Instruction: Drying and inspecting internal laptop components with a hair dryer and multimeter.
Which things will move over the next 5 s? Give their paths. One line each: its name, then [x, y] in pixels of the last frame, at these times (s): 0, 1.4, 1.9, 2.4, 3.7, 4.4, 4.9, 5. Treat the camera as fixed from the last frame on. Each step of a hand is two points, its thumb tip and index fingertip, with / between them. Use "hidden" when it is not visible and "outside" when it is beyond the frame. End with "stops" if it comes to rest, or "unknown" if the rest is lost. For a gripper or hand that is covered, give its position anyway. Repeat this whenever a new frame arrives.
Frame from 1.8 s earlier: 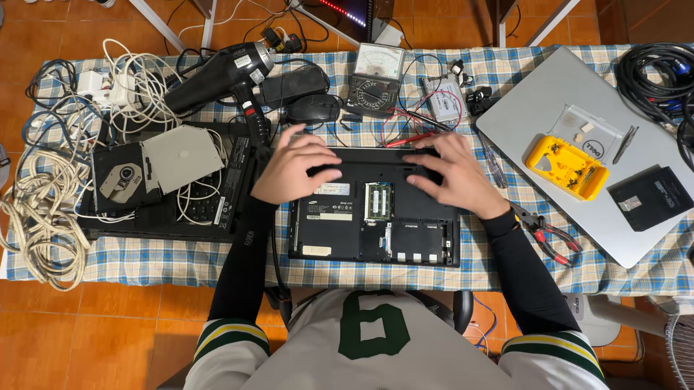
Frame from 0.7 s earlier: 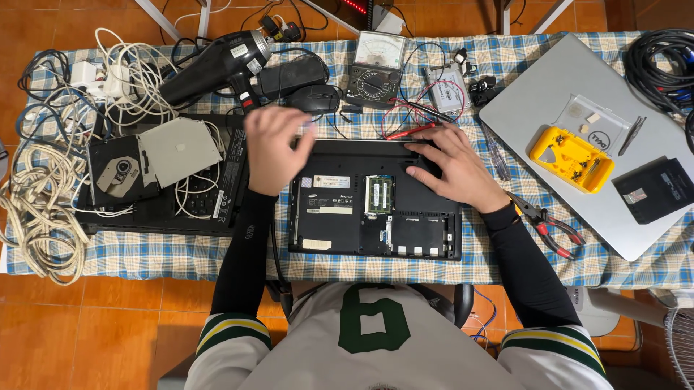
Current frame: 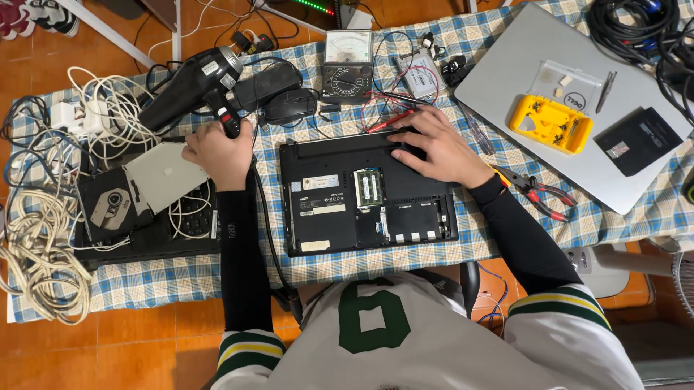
black hair dryer: [200, 83] [405, 130] [437, 84] [411, 84] [395, 97] [473, 215] [500, 227] [496, 228]
left hand: [245, 124]/[231, 135] [386, 210]/[376, 176] [260, 131]/[280, 130] [262, 132]/[281, 129] [267, 129]/[289, 134] [289, 132]/[303, 136] [298, 128]/[311, 134] [300, 127]/[313, 134]
right hand: [396, 157]/[391, 140] [392, 175]/[390, 167] [437, 125]/[435, 118] [420, 121]/[414, 116] [409, 129]/[402, 124] [473, 230]/[466, 216] [495, 241]/[497, 241] [492, 248]/[488, 243]

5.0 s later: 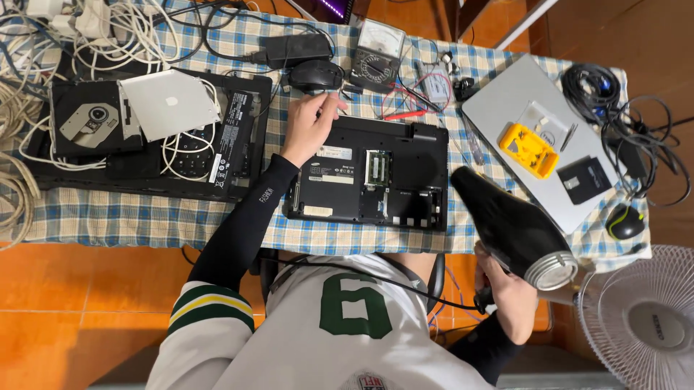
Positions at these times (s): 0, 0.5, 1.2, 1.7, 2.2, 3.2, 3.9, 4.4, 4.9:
black hair dryer: [513, 231] [476, 226] [473, 218] [465, 217] [474, 217] [461, 215] [465, 214] [460, 213] [456, 213]
right hand: [483, 256]/[479, 251] [456, 258]/[448, 254] [450, 250]/[445, 250] [443, 249]/[438, 246] [453, 251]/[444, 241] [441, 250]/[432, 242] [443, 247]/[434, 240] [442, 245]/[431, 240] [439, 247]/[428, 242]

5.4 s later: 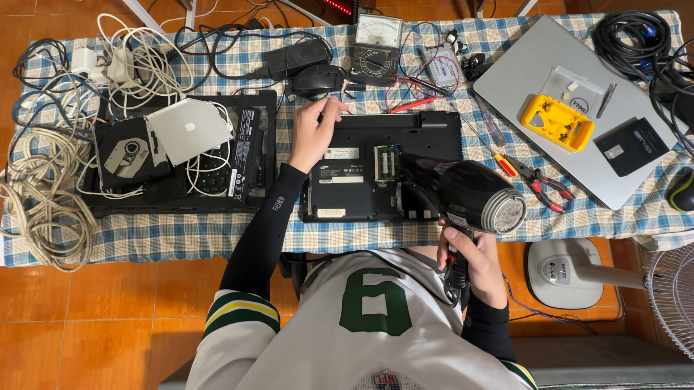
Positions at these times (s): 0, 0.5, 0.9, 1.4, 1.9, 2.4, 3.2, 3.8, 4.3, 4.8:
black hair dryer: [464, 193] [462, 194] [454, 197] [457, 195] [457, 194] [462, 193] [476, 190] [477, 191] [480, 193] [511, 197]
right hand: [450, 230]/[440, 225] [448, 233]/[441, 228] [442, 237]/[434, 231] [446, 234]/[438, 231] [446, 232]/[438, 229] [451, 230]/[441, 228] [458, 225]/[449, 223] [458, 225]/[452, 220] [461, 227]/[452, 224] [497, 233]/[484, 232]

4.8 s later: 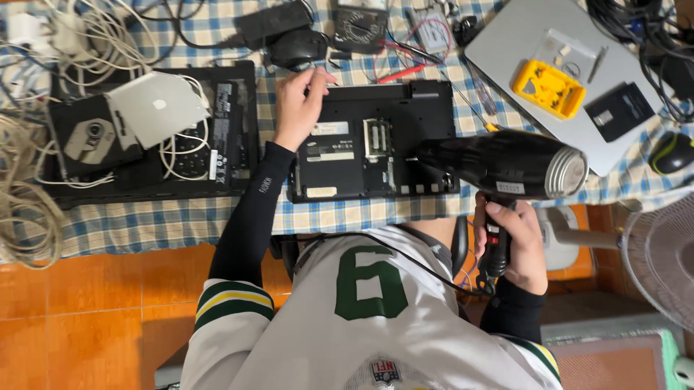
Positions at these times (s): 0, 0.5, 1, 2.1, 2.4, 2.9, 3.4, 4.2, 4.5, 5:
black hair dryer: [506, 167] [526, 172] [524, 173] [502, 164] [502, 163] [503, 163] [505, 166] [502, 171] [494, 179] [476, 185]
right hand: [492, 205]/[478, 204] [508, 211]/[494, 211] [508, 216]/[495, 211] [484, 205]/[472, 205] [485, 204]/[471, 203] [486, 204]/[471, 204] [486, 206]/[475, 204] [483, 214]/[472, 208] [482, 223]/[470, 218] [470, 231]/[458, 227]

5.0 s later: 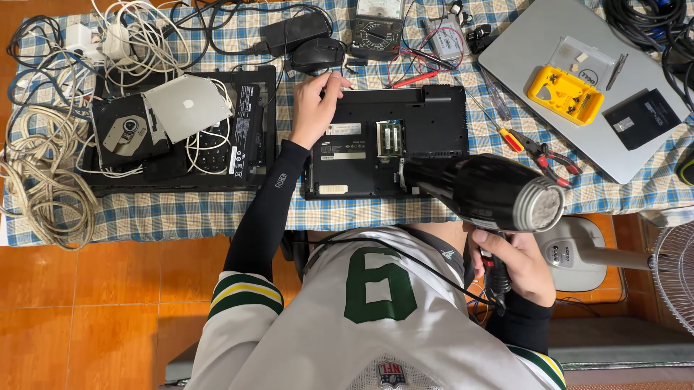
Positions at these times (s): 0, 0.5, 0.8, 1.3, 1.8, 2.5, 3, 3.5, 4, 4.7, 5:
black hair dryer: [486, 191] [487, 194] [498, 193] [530, 189] [530, 185] [496, 157] [499, 128] [472, 122] [418, 125] [378, 114] [381, 122]
left hand: [337, 73]/[346, 83] [338, 74]/[346, 84] [337, 74]/[346, 84] [337, 75]/[345, 86] [337, 77]/[346, 86] [336, 80]/[343, 90] [330, 79]/[339, 90] [319, 73]/[336, 84] [278, 71]/[315, 70] [271, 80]/[288, 63] [269, 79]/[288, 65]
right hand: [479, 235]/[468, 232] [485, 238]/[472, 236] [495, 237]/[484, 230] [518, 231]/[510, 229] [519, 226]/[507, 224] [479, 195]/[472, 192] [475, 165]/[468, 167] [459, 161]/[449, 164] [411, 169]/[403, 172] [371, 156]/[364, 161] [374, 164]/[368, 166]

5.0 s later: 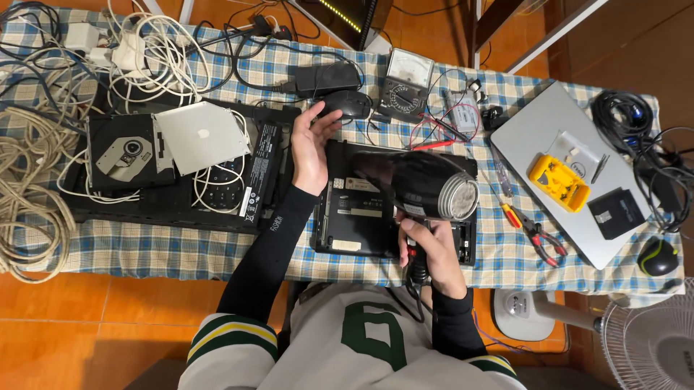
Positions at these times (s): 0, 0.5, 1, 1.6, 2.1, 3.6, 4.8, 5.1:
black hair dryer: [419, 183] [415, 190] [423, 197] [436, 211] [432, 200] [425, 188] [430, 199] [431, 202]
left hand: [305, 114]/[323, 103] [304, 113]/[322, 105] [304, 114]/[320, 106] [303, 115]/[322, 108] [307, 115]/[327, 109] [316, 121]/[335, 113] stops
right hand: [407, 222]/[397, 222] [405, 231]/[397, 227] [412, 240]/[403, 233] [431, 254]/[420, 248] [425, 243]/[413, 237] [413, 228]/[405, 226] [418, 239]/[409, 235] [421, 242]/[411, 236]

